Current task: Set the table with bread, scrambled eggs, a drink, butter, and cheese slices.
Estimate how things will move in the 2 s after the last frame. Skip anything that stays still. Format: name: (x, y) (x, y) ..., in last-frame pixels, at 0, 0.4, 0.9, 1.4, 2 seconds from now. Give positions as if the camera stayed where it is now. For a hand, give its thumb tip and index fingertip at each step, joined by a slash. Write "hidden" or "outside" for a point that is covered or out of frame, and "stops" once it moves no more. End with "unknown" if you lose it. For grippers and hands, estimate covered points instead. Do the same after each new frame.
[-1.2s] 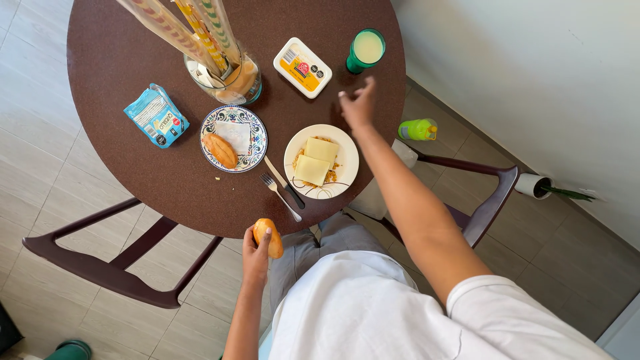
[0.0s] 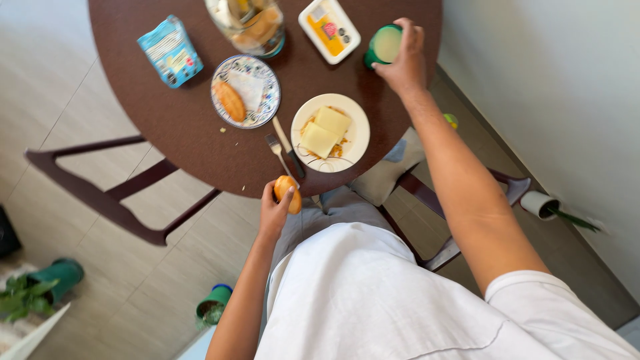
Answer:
bread roll: (288, 194) (292, 191) (298, 173) (355, 132) (364, 111)
left hand: (291, 188)/(284, 183) (295, 185)/(286, 180) (297, 167)/(288, 166) (340, 146)/(327, 139) (291, 199)/(284, 194)
right hand: (375, 66)/(396, 22) (377, 67)/(397, 24) (375, 101)/(391, 85) (354, 148)/(365, 127) (356, 124)/(374, 109)

